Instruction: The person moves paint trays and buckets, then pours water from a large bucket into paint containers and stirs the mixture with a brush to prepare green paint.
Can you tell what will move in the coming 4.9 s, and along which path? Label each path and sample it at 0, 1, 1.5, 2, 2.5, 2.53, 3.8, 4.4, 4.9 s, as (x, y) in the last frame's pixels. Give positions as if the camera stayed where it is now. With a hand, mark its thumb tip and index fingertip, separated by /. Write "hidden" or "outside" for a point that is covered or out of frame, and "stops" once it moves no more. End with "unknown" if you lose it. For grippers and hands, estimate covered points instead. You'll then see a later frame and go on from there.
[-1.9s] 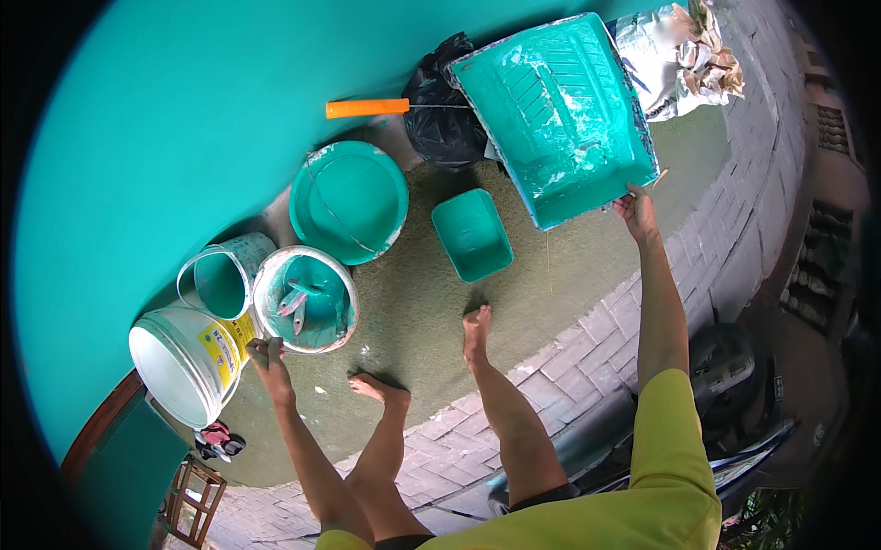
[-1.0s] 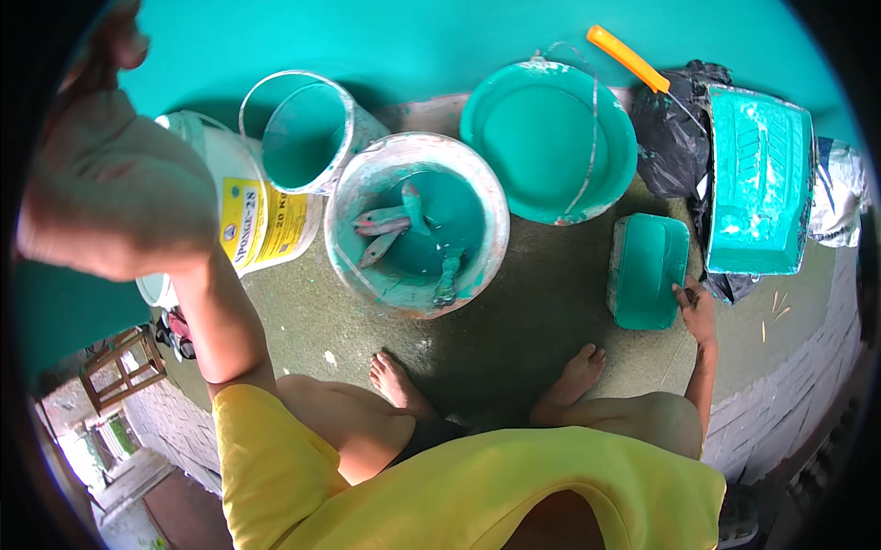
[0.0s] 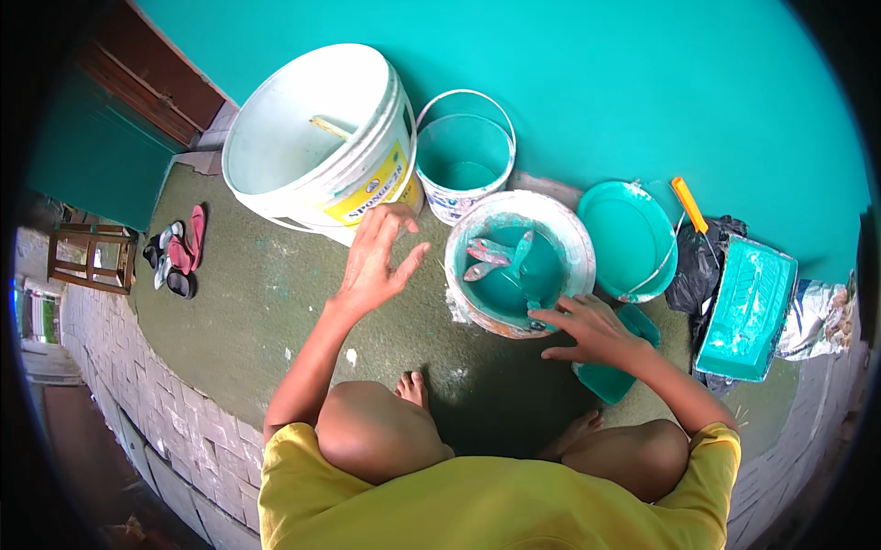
pale plastic water dipper: (330, 128) (381, 171) (331, 164) (288, 86) (722, 233) (726, 265) (673, 373) stops
large white bucket with yellow label: (324, 144) (338, 142) (343, 137) (332, 164) (358, 161) stops
left hand: (416, 241)/(409, 225) (239, 147)/(243, 154) (234, 145)/(245, 147) (196, 179)/(208, 168) (243, 212)/(264, 213) (259, 226)/(279, 228) unknown
right hand: (550, 350)/(542, 311) (370, 135)/(370, 132) (353, 140)/(369, 130) (354, 57)/(378, 70) (786, 368)/(775, 338) (775, 390)/(769, 363) (667, 436)/(674, 429) (670, 439)/(680, 433) (669, 440)/(681, 432)

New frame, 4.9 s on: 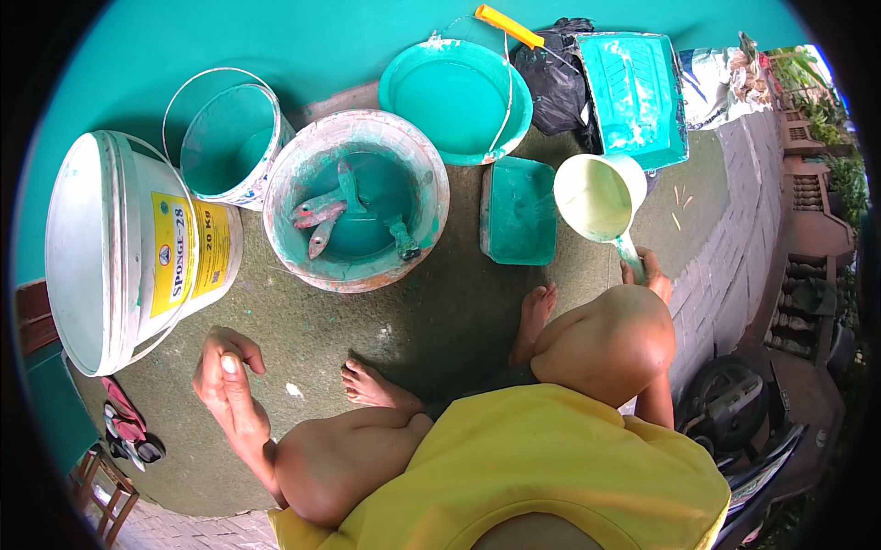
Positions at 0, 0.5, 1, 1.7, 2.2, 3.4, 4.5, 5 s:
pale plastic water dipper: (599, 199) (634, 173) hidden (127, 264) (96, 261) hidden hidden hidden
green paint-covered brush: (402, 236) (402, 236) (402, 236) (402, 236) (402, 236) (573, 186) (542, 254) (550, 200)
wire handle of the green bucket: (509, 96) (509, 96) (509, 96) (509, 96) (509, 96) (509, 96) (506, 73) (544, 85)
left hand: (225, 355)/(242, 366) (263, 426)/(265, 438) (289, 433)/(280, 441) (285, 434)/(273, 436) (294, 425)/(277, 422) (502, 335)/(493, 332) (541, 160)/(518, 103) (536, 182)/(530, 152)
right hand: (631, 267)/(638, 253) (686, 254)/(679, 243) unknown

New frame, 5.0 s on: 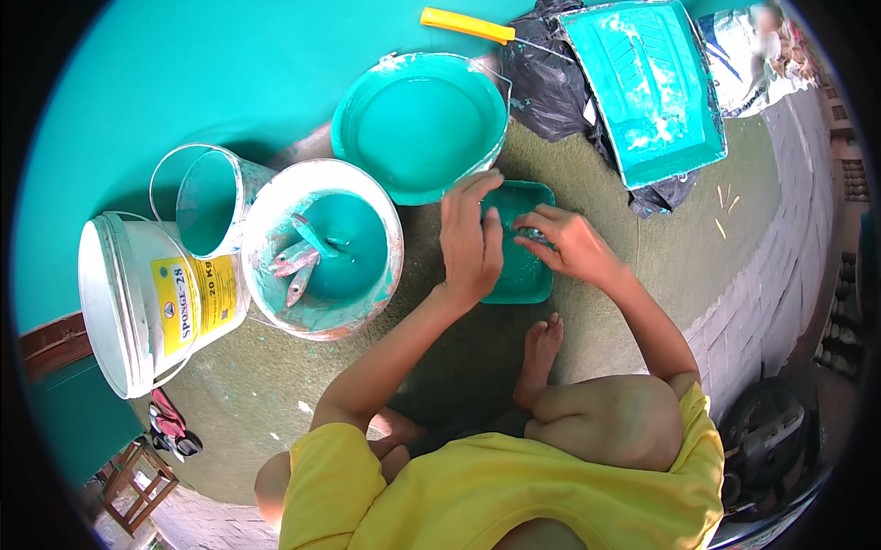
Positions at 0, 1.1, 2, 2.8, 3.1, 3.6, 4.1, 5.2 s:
green paint-covered brush: (530, 234) (521, 239) (548, 260) (526, 292) (540, 295) (554, 239) (555, 285) (510, 224)
left hand: (502, 218)/(492, 181) (469, 249)/(471, 262) (482, 253)/(470, 263) (480, 250)/(482, 257) (479, 248)/(482, 255) (478, 251)/(476, 251) (480, 252)/(470, 242) (477, 251)/(470, 237)
right hand: (526, 245)/(524, 226) (517, 247)/(521, 230) (559, 278)/(558, 260) (531, 312)/(527, 292) (550, 312)/(547, 294) (566, 260)/(567, 243) (563, 298)/(566, 283) (510, 241)/(506, 221)

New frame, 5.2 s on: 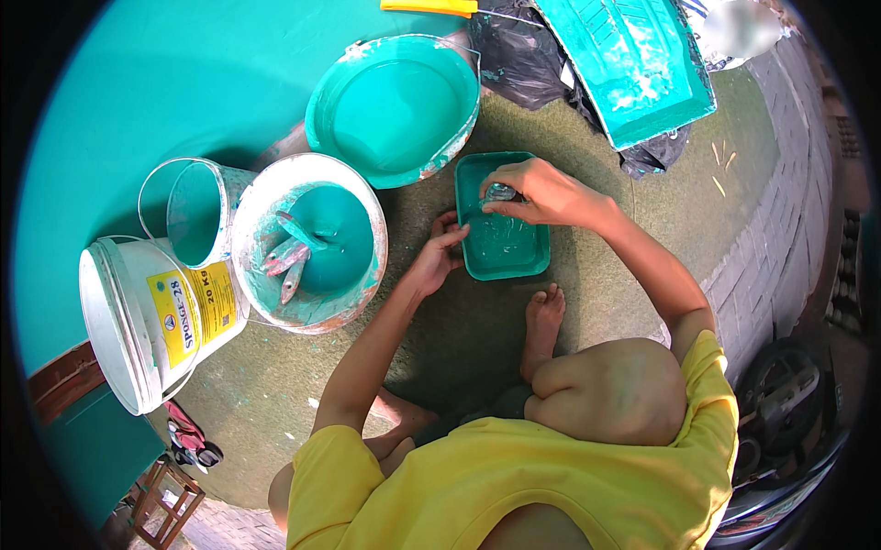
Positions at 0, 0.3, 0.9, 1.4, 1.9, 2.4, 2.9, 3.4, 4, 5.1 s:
small green rectangular tub: (502, 216) (503, 217) (504, 216) (507, 216) (507, 216) (507, 215) (508, 215) (508, 214) (507, 229) (526, 213)
green paint-covered brush: (496, 195) (499, 181) (533, 213) (535, 264) (542, 217) (536, 199) (539, 253) (526, 268) (518, 206) (561, 272)
left hand: (467, 227)/(461, 215) (468, 228)/(461, 213) (473, 228)/(468, 213) (477, 214)/(465, 216) (476, 212)/(465, 217) (475, 212)/(466, 216) (475, 212)/(466, 217) (472, 211)/(464, 215) (467, 224)/(460, 222) (481, 213)/(482, 213)
right hand: (497, 213)/(491, 194) (494, 193)/(490, 171) (542, 235)/(540, 214) (547, 290)/(542, 269) (554, 232)/(553, 213) (546, 221)/(541, 198) (552, 277)/(547, 255) (531, 288)/(531, 267) (512, 220)/(511, 200) (565, 291)/(567, 269)

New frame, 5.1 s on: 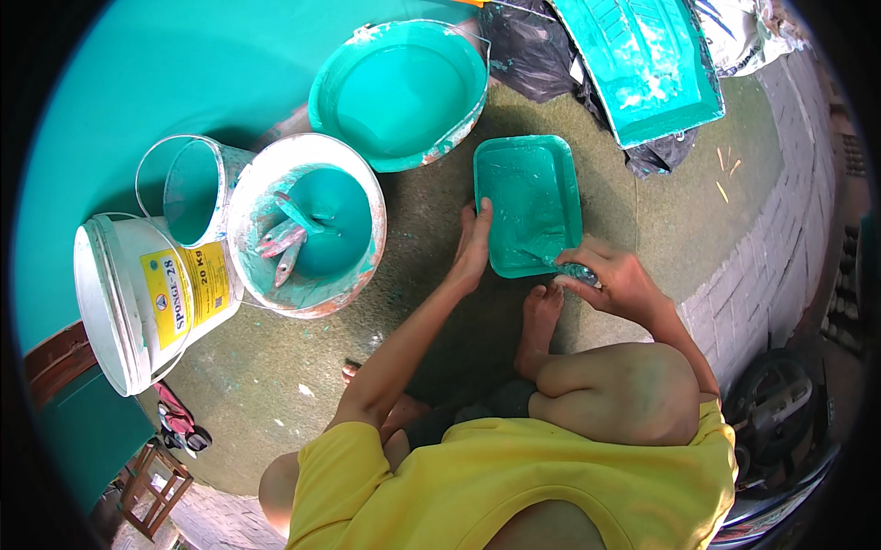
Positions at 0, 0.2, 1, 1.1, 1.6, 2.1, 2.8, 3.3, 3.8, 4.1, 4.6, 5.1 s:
small green rectangular tub: (529, 205) (531, 204) (550, 169) (545, 154) (513, 108) (504, 102) (506, 90) (530, 75) (516, 51) (505, 51) (497, 66) (516, 89)
green paint-covered brush: (562, 265) (555, 266) (612, 166) (607, 150) (568, 96) (554, 85) (528, 51) (518, 33) outside outside (481, 27) (530, 123)
left hand: (483, 202)/(483, 203) (486, 199)/(484, 202) (486, 164)/(504, 185) (477, 151)/(502, 175) (436, 111)/(487, 126) (416, 101)/(487, 110) (414, 98)/(506, 103) (436, 97)/(523, 90) (440, 91)/(528, 64) (435, 88)/(529, 56) (422, 95)/(509, 77) (443, 104)/(472, 107)
right hand: (565, 285)/(568, 263) (559, 283)/(560, 260) (636, 177)/(643, 153) (634, 160)/(641, 137) (611, 96)/(614, 74) (596, 86)/(598, 62) (552, 43)/(562, 22) (534, 25)/(541, 0) (453, 3)/outside outside (495, 44)/(475, 15) (562, 137)/(512, 110)

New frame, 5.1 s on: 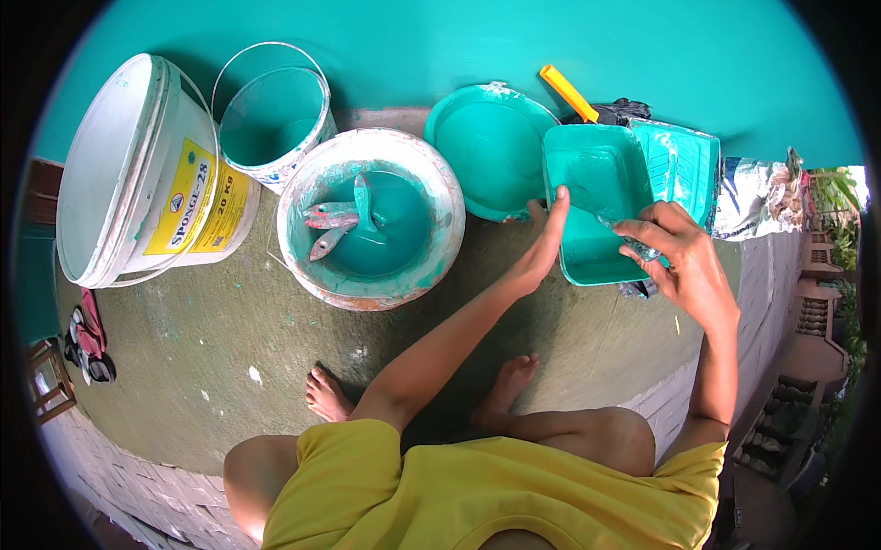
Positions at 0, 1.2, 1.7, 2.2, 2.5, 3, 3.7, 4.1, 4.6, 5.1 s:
small green rectangular tub: (600, 203) (544, 282) stops
pale plastic water dipper: hidden hidden (153, 198) (187, 219) (170, 191) (136, 180) (47, 208) (82, 261) (494, 367) (522, 330)
green paint-covered brush: (630, 239) (545, 308) (567, 291) (569, 289) (562, 286) (564, 294) (575, 292) (577, 285) (584, 286) (585, 282)
left hand: (559, 190)/(549, 196) (488, 364)/(465, 321) (115, 181)/(109, 202) (176, 161)/(185, 156) (156, 172)/(153, 169) (142, 183)/(118, 203) unknown
right hand: (641, 255)/(629, 228) (552, 328)/(553, 314) (566, 292)/(567, 284) (575, 291)/(578, 284) (569, 289)/(571, 281) (566, 296)/(569, 287) (578, 297)/(581, 286) (578, 295)/(582, 283) (584, 295)/(587, 282) (584, 291)/(589, 278)

